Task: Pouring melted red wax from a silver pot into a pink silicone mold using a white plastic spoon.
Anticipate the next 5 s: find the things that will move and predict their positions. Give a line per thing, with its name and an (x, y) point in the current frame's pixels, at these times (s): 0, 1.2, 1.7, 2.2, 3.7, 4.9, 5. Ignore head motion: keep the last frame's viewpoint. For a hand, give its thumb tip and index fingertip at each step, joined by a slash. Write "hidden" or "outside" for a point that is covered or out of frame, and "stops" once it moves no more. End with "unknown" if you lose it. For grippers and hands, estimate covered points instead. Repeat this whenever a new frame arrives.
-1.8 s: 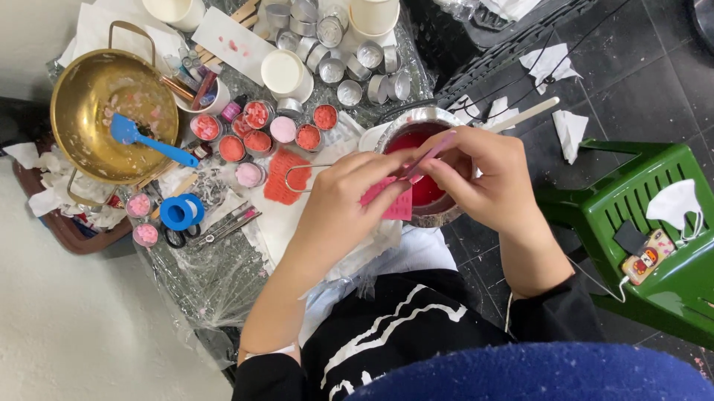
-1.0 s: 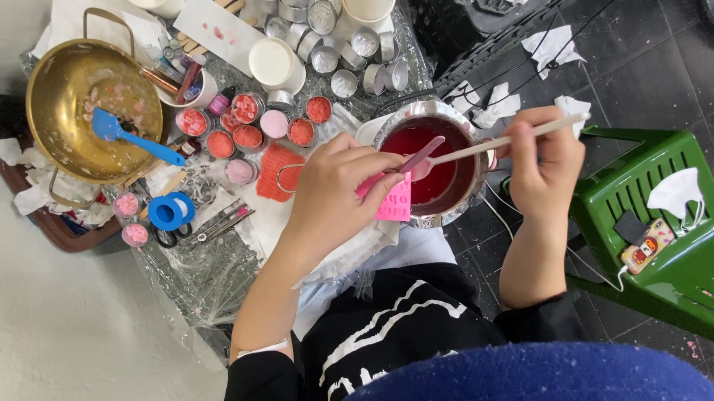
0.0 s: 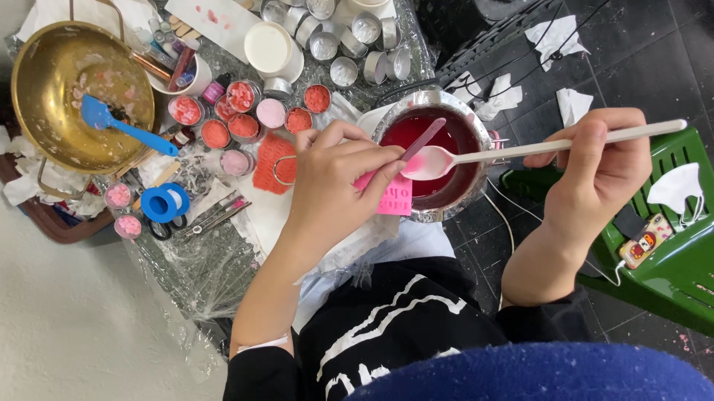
pink tweezers: (413, 150) (411, 152) (408, 156) (403, 155) (394, 155) stops
left hand: (401, 165)/(398, 156) (395, 166)/(397, 156) (395, 174)/(396, 162) (392, 173)/(394, 163) (389, 169)/(389, 160) (384, 169)/(382, 161) (384, 168)/(382, 161)
right hand: (600, 121)/(576, 137) (592, 119)/(570, 134) (586, 126)/(570, 138) (578, 132)/(568, 146) (562, 122)/(550, 137) (577, 130)/(565, 137) (575, 136)/(561, 140)

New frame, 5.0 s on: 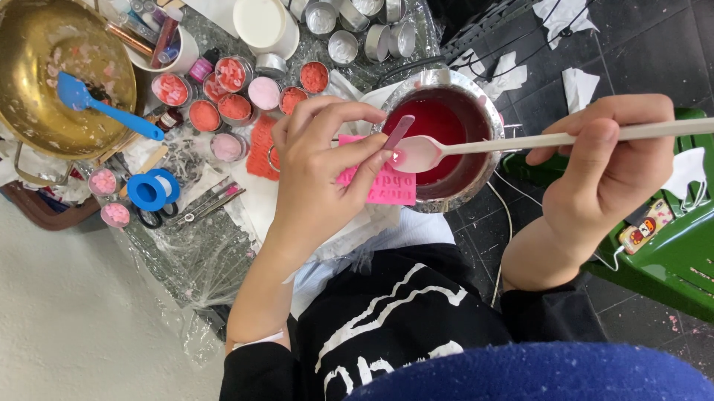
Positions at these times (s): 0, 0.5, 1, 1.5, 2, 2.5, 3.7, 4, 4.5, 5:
white plastic spoon: (542, 140) (545, 145) (539, 132) (550, 150) (557, 162) (555, 163) (544, 159) (544, 154) (542, 152) (539, 151)
pink silicone letter mold: (379, 173) (379, 172) (378, 175) (382, 186) stops
pink tweezers: (394, 138) (393, 139) (390, 146) (375, 165) (404, 173) (415, 173) (410, 175) (408, 174) stops
left hand: (388, 154)/(386, 146) (387, 154)/(387, 144) (386, 158)/(386, 148) (383, 175)/(383, 164) (398, 185)/(399, 171) (403, 182)/(406, 171) (400, 181)/(400, 171) (401, 184)/(401, 172) (399, 181)/(398, 169) (397, 180)/(399, 169)
right hand: (605, 123)/(585, 126) (614, 135)/(602, 123) (588, 110)/(574, 116) (620, 125)/(593, 140) (654, 139)/(619, 149) (655, 141)/(621, 150) (628, 137)/(598, 144) (641, 132)/(607, 140) (643, 126)/(611, 133) (627, 125)/(597, 131)

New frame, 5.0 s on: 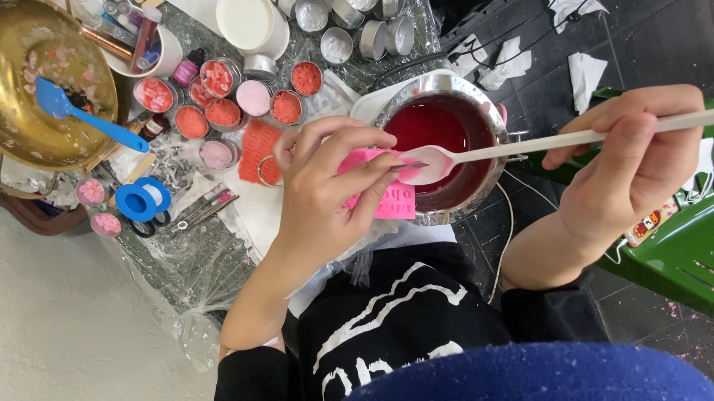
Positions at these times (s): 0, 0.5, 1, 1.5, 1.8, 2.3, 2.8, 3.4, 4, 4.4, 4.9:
white plastic spoon: (547, 143) (546, 147) (547, 152) (553, 150) (559, 142) (539, 146) (544, 151) (544, 151) (559, 147) (558, 151) (552, 145)
pink tweezers: (403, 167) (404, 168) (405, 168) (406, 168) (387, 170) (374, 175) (389, 184) (414, 192) (342, 184) (346, 189) (364, 198)
left hand: (394, 175)/(397, 164) (393, 176)/(397, 163) (394, 177)/(398, 164) (396, 173)/(398, 162) (386, 177)/(391, 164) (378, 183)/(380, 167) (384, 186)/(390, 167) (391, 186)/(406, 172) (358, 186)/(357, 164) (358, 189)/(358, 166) (370, 196)/(371, 176)
right hand: (646, 117)/(611, 121) (639, 122)/(608, 127) (640, 133)/(612, 129) (678, 138)/(630, 136) (656, 127)/(627, 130) (580, 130)/(566, 139) (605, 126)/(585, 138) (603, 128)/(583, 140) (650, 129)/(619, 137) (654, 144)/(624, 144) (620, 130)/(598, 135)

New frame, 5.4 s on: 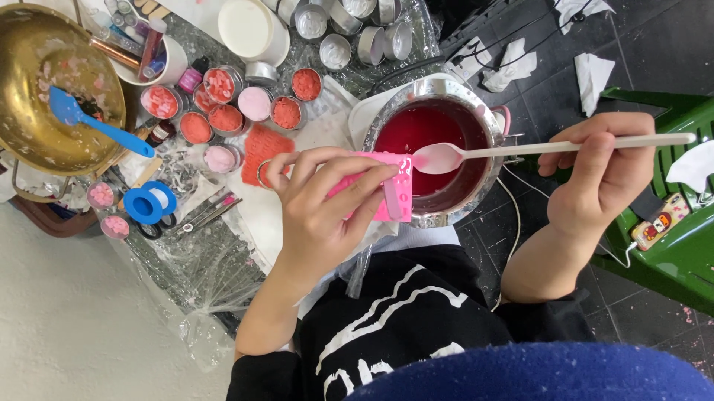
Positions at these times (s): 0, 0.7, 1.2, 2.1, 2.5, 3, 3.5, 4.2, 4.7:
white plastic spoon: (547, 148) (536, 149) (538, 150) (544, 157) (543, 159) (544, 162) (545, 158) (547, 160) (547, 163)
pink tweezers: (392, 198) (381, 202) (404, 214) (373, 217) (370, 218) (364, 218) (356, 218) (389, 204) (387, 209)
left hand: (386, 191)/(389, 169) (375, 193)/(383, 172) (381, 199)/(401, 179) (373, 202)/(378, 181) (368, 202)/(375, 182) (362, 204)/(370, 182) (353, 204)/(363, 186) (380, 192)/(388, 172) (380, 193)/(389, 174)
right hand: (604, 133)/(584, 140) (594, 125)/(574, 138) (595, 129)/(575, 141) (626, 141)/(597, 143) (621, 145)/(601, 140) (626, 150)/(604, 144) (623, 148)/(603, 144) (628, 149)/(610, 143) (627, 157)/(608, 146)

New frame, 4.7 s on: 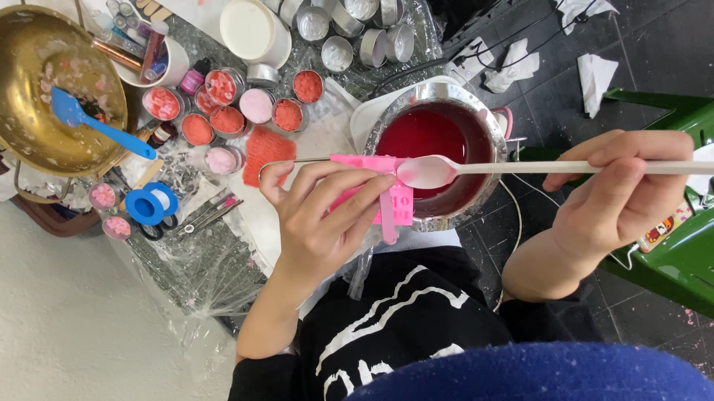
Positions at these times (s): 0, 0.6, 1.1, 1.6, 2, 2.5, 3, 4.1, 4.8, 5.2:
white plastic spoon: (549, 167) (550, 167) (546, 168) (546, 175) (547, 176) (565, 158) (531, 147) (543, 153) (538, 155) (546, 164)
pink silicone letter mold: (373, 190) (373, 191) (372, 191) (373, 191) (373, 191) (374, 189) (372, 182) (366, 176) stops
pink tweezers: (387, 213) (396, 212) (404, 221) (394, 221) (367, 231) (319, 231) (315, 238) (329, 231) stops
left hand: (380, 197)/(389, 178) (385, 197)/(395, 176) (379, 205)/(398, 177) (380, 203)/(391, 178) (370, 204)/(373, 188) (345, 215)/(334, 203) (345, 215)/(332, 210) (358, 210)/(346, 204) stops
right hand: (631, 162)/(612, 150) (642, 161)/(619, 150) (630, 162)/(611, 151) (633, 173)/(611, 157) (640, 180)/(617, 159) (682, 159)/(644, 153) (574, 125)/(558, 136) (625, 135)/(597, 136) (628, 133)/(602, 139) (641, 145)/(612, 149)

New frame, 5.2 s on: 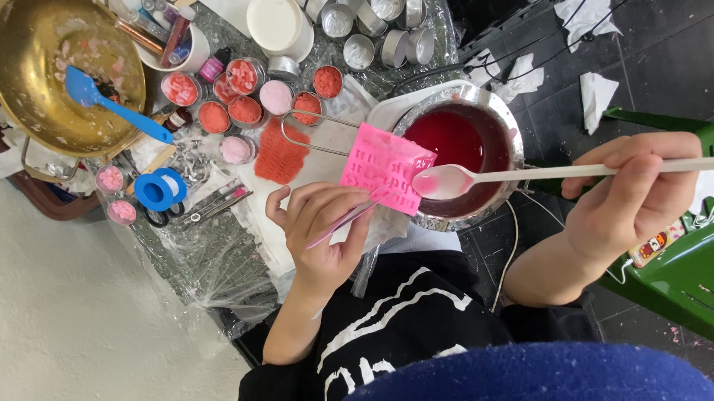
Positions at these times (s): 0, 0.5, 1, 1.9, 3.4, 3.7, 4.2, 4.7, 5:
white plastic spoon: (558, 172) (552, 177) (554, 182) (556, 153) (547, 160) (549, 162) (555, 175) (553, 187) (565, 178)
pink tweezers: (341, 223) (340, 224) (341, 224) (322, 216) (347, 220) (345, 219) (345, 221) (346, 227) (348, 227)
left hand: (370, 204)/(362, 199) (372, 205)/(362, 197) (370, 204)/(362, 198) (361, 203)/(348, 193) (369, 199)/(358, 190) (369, 201)/(360, 191) (369, 202)/(361, 193) (375, 207)/(364, 196) (376, 206)/(366, 197)
right hand: (652, 157)/(621, 161) (642, 170)/(617, 162) (649, 193)/(631, 174) (615, 128)/(594, 141) (633, 143)/(602, 145) (640, 149)/(610, 151) (661, 161)/(631, 161) (656, 192)/(636, 174) (695, 181)/(656, 170)

